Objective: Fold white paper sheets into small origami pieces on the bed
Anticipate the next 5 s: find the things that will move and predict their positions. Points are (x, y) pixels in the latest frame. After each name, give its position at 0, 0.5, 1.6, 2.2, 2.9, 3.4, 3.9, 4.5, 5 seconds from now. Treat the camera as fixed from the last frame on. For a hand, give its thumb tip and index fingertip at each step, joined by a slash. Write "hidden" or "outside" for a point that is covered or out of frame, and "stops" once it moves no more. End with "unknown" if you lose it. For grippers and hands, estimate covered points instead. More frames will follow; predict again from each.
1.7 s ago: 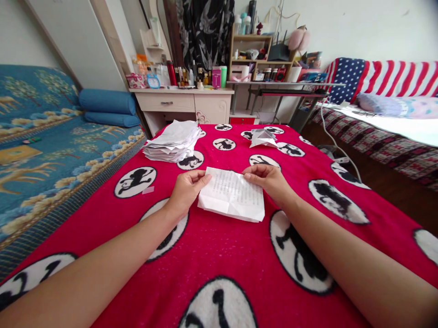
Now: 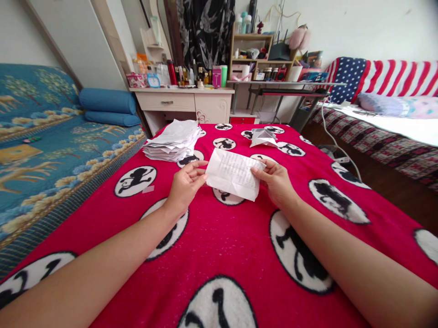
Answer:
white printed paper sheet: (234, 175) (235, 173) (238, 179) (248, 176) (244, 207) (226, 196) (229, 201) (232, 203) (233, 201)
left hand: (210, 177)/(208, 164) (212, 181)/(214, 168) (212, 177)/(214, 179) (220, 187)/(224, 190) (227, 194)/(224, 190) (213, 189)/(213, 184) (210, 190)/(220, 190) (211, 210)/(214, 209) (214, 192)/(222, 188)
right hand: (251, 169)/(251, 163) (251, 169)/(252, 164) (254, 170)/(252, 162) (258, 163)/(256, 155) (242, 198)/(235, 184) (239, 187)/(231, 186) (242, 188)/(230, 177) (236, 192)/(226, 187) (240, 188)/(246, 184)

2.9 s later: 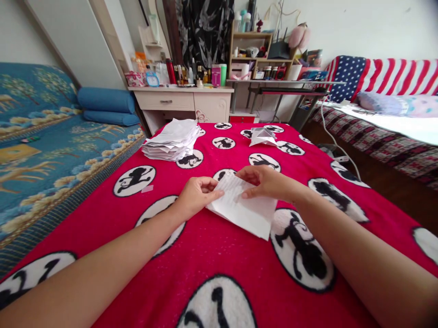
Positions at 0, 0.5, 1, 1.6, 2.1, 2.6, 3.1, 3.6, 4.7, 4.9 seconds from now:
white printed paper sheet: (243, 206) (225, 196) (229, 200) (231, 202) (232, 201) (240, 202) (235, 208) (238, 208) (242, 206) (243, 206)
left hand: (226, 194)/(223, 189) (212, 189)/(212, 183) (210, 190)/(219, 189) (211, 209)/(213, 208) (214, 192)/(221, 187) (225, 203)/(233, 199) (225, 205)/(235, 200) (225, 206)/(238, 203) (224, 210)/(240, 211) (223, 211)/(239, 212)
right hand: (241, 197)/(234, 183) (238, 186)/(230, 186) (242, 187)/(229, 177) (235, 191)/(225, 186) (240, 187)/(246, 183) (237, 181)/(243, 177) (242, 198)/(237, 198) (252, 203)/(250, 208) (250, 200)/(260, 197) (232, 190)/(243, 187)

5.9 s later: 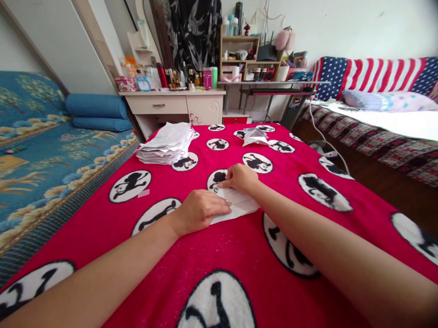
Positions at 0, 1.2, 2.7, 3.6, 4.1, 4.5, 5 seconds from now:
white printed paper sheet: (237, 203) (231, 205) (223, 197) (222, 200) (223, 197) (223, 197) (218, 182)
left hand: (219, 211)/(233, 214) (222, 203)/(234, 192) (215, 195)/(220, 173) (217, 197)/(218, 198) (213, 198)/(214, 180) (213, 198)/(211, 170) (209, 184)/(209, 173)
right hand: (218, 186)/(229, 184) (233, 194)/(236, 194) (234, 196)/(230, 182) (230, 198)/(229, 197) (243, 199)/(241, 189) (239, 199)/(240, 196) (236, 178)/(236, 178)

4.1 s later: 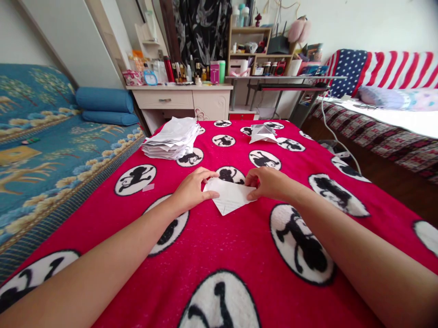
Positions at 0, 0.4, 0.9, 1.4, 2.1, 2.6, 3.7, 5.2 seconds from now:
white printed paper sheet: (229, 195) (229, 195) (224, 179) (225, 186) stops
left hand: (218, 195)/(220, 177) (218, 195)/(217, 166) (215, 180)/(215, 169) (203, 189)/(216, 191) (217, 191)/(213, 194) (210, 189)/(207, 191) (215, 190)/(224, 192) (223, 202)/(220, 195)
right hand: (250, 198)/(248, 187) (246, 198)/(246, 194) (243, 175)/(243, 175) (244, 189)/(240, 193) (240, 189)/(242, 191) (241, 185)/(247, 188) (238, 185)/(226, 179) (224, 216)/(243, 186)

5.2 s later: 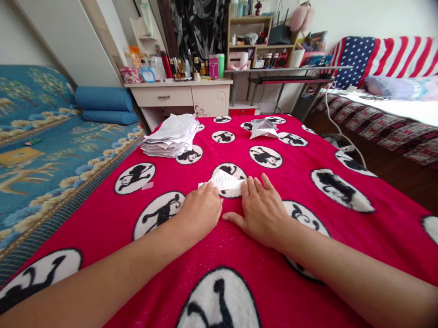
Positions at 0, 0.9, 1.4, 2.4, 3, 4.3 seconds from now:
white printed paper sheet: (226, 183) (230, 184) (226, 181) (224, 172) (228, 177) (229, 179)
left hand: (222, 199)/(220, 192) (225, 195)/(224, 190) (212, 190)/(206, 191) (223, 178)/(220, 179) (225, 177)/(226, 183) (225, 185)/(223, 174)
right hand: (224, 214)/(243, 183) (229, 204)/(241, 179) (235, 191)/(241, 180) (232, 179)/(231, 185) (226, 187)/(228, 188) (233, 183)/(236, 185)

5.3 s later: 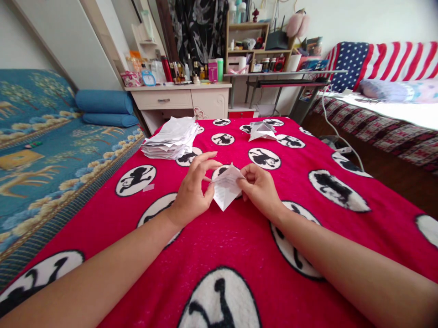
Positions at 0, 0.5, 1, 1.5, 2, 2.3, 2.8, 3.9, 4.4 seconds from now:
left hand: (212, 183)/(223, 167) (219, 195)/(232, 194) (223, 184)/(218, 187) (226, 184)/(223, 180) (225, 186)/(220, 178) (221, 188)/(223, 189) (221, 191)/(223, 195) (224, 188)/(225, 186) (220, 185)/(220, 185)
right hand: (237, 181)/(241, 180) (239, 181)/(242, 179) (235, 175)/(234, 181) (227, 183)/(228, 183) (228, 185)/(228, 179) (237, 186)/(236, 190) (238, 188)/(233, 192) (236, 190)/(231, 195) (233, 193)/(227, 198)

